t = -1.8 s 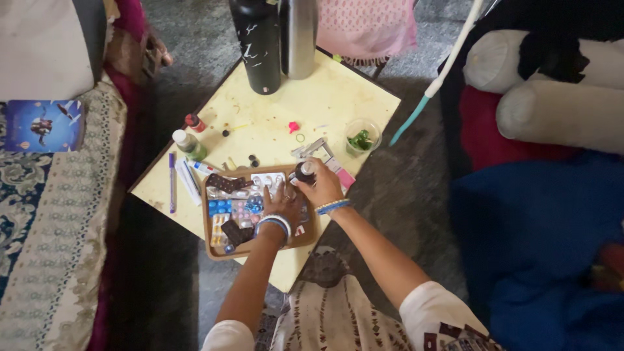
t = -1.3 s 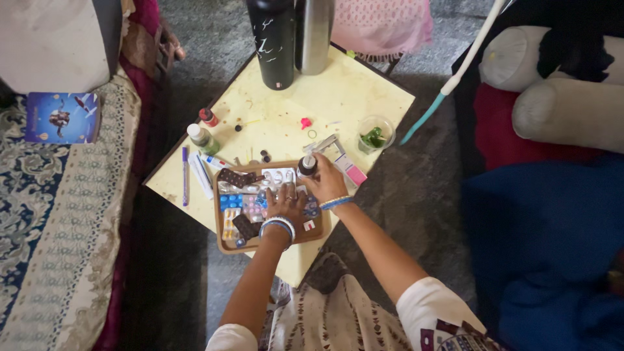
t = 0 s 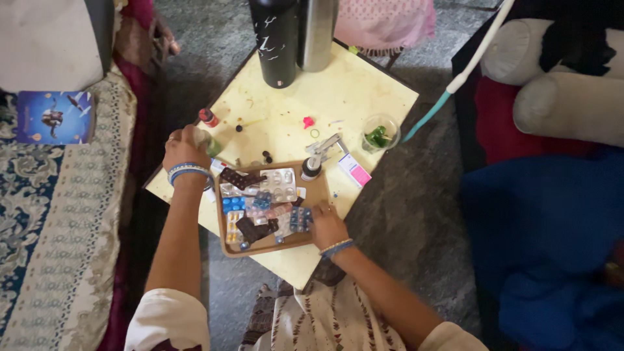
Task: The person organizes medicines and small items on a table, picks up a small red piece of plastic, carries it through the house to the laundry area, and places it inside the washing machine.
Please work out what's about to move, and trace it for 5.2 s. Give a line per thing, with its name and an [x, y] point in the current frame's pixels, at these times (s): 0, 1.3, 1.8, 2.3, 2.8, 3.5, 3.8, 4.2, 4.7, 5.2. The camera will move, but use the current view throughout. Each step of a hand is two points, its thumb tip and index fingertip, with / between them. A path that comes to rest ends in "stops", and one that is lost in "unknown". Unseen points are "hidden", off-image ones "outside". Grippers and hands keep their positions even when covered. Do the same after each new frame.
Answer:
green bottle with white cap: [205, 142] [316, 190] stops
small red-capped bottle: [208, 117] [208, 117] [208, 117] [208, 117] [208, 117] [215, 128] [242, 149] [305, 203] [294, 194] [295, 183]
silver blister pack with blue pills: [298, 219] hidden [301, 219] [265, 201] [299, 222] stops
left hand: [203, 147]/[194, 133] [321, 195]/[311, 183] [294, 204]/[280, 187] [251, 195]/[234, 180] [232, 238]/[221, 209] [227, 228]/[225, 208] [241, 224]/[237, 206] [284, 194]/[288, 181] [292, 206]/[288, 188] [284, 213]/[280, 194]
right hand: [312, 227]/[314, 212] [323, 208]/[323, 196] [318, 213]/[325, 212] [274, 210]/[276, 203] [222, 153]/[218, 125] [208, 128]/[210, 122] [236, 152]/[245, 141] [301, 211]/[312, 198] [295, 202]/[301, 189] [292, 179]/[293, 169]

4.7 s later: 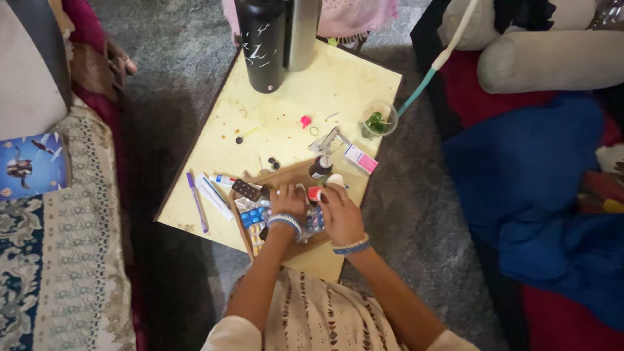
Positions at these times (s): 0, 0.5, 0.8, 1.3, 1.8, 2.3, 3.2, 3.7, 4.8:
small red-capped bottle: [317, 195] [311, 185] [308, 179] [303, 172] stops
pink and white medicine box: [361, 159] [361, 159] [361, 159] [361, 159] [364, 166] [348, 207] [338, 201] stops
left hand: [306, 206]/[299, 190] [301, 215]/[292, 197] [305, 220]/[302, 194] [333, 230]/[339, 219] [335, 230]/[337, 225] [323, 231]/[323, 221] [321, 235]/[312, 221] [310, 232]/[301, 221] [228, 202]/[203, 200]
right hand: [320, 202]/[324, 189] [301, 180]/[300, 170] [296, 193]/[296, 175] [368, 176]/[380, 157] [364, 181]/[375, 168] [352, 216]/[355, 197] [346, 213]/[351, 189] [325, 234]/[332, 230] [230, 183]/[229, 172]

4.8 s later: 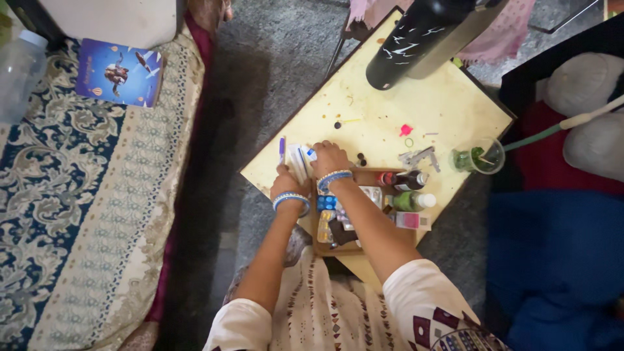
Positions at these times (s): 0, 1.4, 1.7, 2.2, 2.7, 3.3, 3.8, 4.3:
white and blue ointment tube: [310, 154] [334, 212] [329, 228] [342, 215] [344, 212] [329, 207] stops
long white ointment carton: [299, 164] [303, 207] [294, 206] [314, 206] [315, 206] [313, 210] [311, 209] [323, 213]
left hand: [309, 179]/[285, 169] [311, 228]/[300, 219] [303, 227]/[294, 220] [319, 229]/[314, 215] [318, 229]/[313, 211] [317, 231]/[305, 215] [314, 230]/[303, 216] [323, 232]/[317, 218]
right hand: [313, 162]/[316, 152] [342, 213]/[337, 205] [336, 227]/[331, 223] [348, 207]/[342, 204] [346, 218]/[341, 203] [331, 229]/[323, 217] [345, 212]/[342, 207] [327, 229]/[331, 215]

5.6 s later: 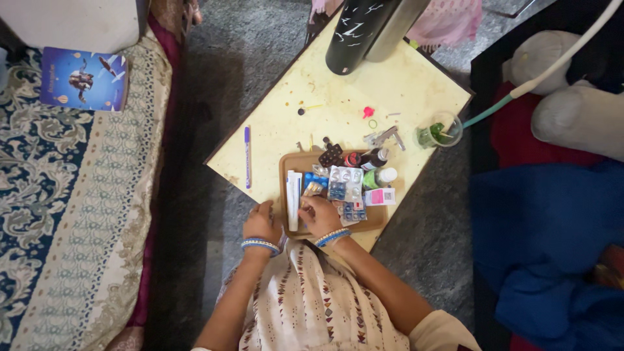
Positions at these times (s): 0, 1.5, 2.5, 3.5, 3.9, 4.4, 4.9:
brown plastic tray: [331, 193] [327, 196] [359, 252] [303, 267] [304, 268] [317, 258] [325, 241]
silver coin: hidden hidden [346, 185] [346, 185] [331, 177] [322, 154] [322, 154]
left hand: [275, 217]/[271, 202] [276, 210]/[273, 200] [313, 278]/[309, 268] [260, 301]/[253, 293] [263, 307]/[255, 298] [279, 301]/[271, 291] [283, 280]/[276, 270]
right hand: [299, 212]/[301, 199] [378, 190]/[376, 184] [407, 234]/[406, 225] [356, 223]/[348, 219] [334, 182]/[329, 180] [304, 183]/[296, 184] [331, 156]/[326, 156]

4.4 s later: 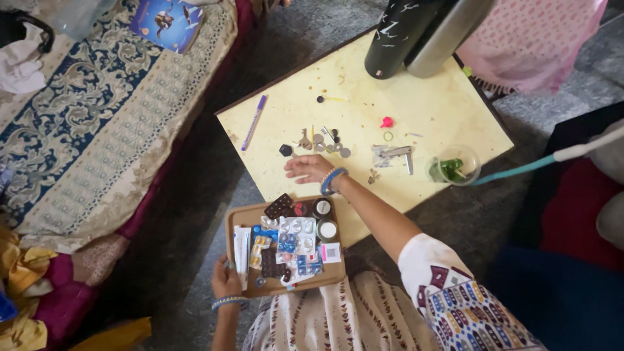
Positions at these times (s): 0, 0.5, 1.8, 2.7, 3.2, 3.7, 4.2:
brown plastic tray: [286, 246] [299, 233] [328, 206] stops
bunch of metal keys: [306, 141] [306, 141] [306, 141] [306, 141] [306, 141] [319, 127] [328, 128]
left hand: [232, 268]/[230, 255] [244, 250]/[242, 239] [282, 206]/[277, 195] [230, 212]/[229, 195] [239, 195]/[242, 175] [258, 173]/[264, 155] [266, 176]/[285, 141]
right hand: [294, 166]/[287, 165] [331, 151]/[328, 150] [378, 140]/[373, 136] [286, 200]/[288, 194] [305, 185]/[307, 179] [319, 139]/[325, 132] [326, 133]/[330, 133]

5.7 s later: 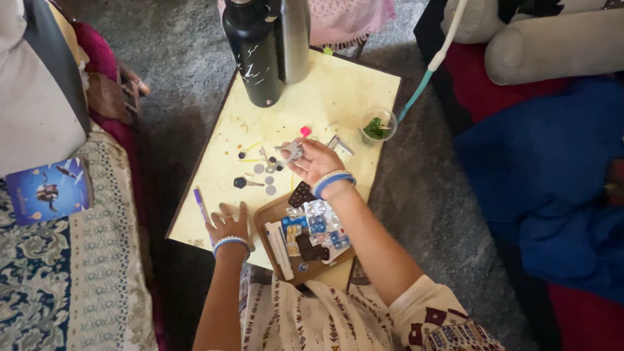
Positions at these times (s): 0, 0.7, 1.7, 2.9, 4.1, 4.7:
bunch of metal keys: [293, 150] [355, 146] hidden hidden [346, 165] [346, 165]
metal nail clipper: [335, 143] [335, 143] [330, 146] [327, 133] [283, 182] [287, 192]
left hand: [248, 240]/[242, 202] [252, 246]/[243, 202] [253, 249]/[243, 202] [250, 243]/[242, 202] [275, 203]/[279, 205] [287, 210]/[285, 215]
right hand: [306, 144]/[300, 142] [359, 137]/[356, 134] [344, 147]/[339, 137] [327, 130]/[331, 127] [287, 185]/[284, 190] [292, 188]/[280, 194]

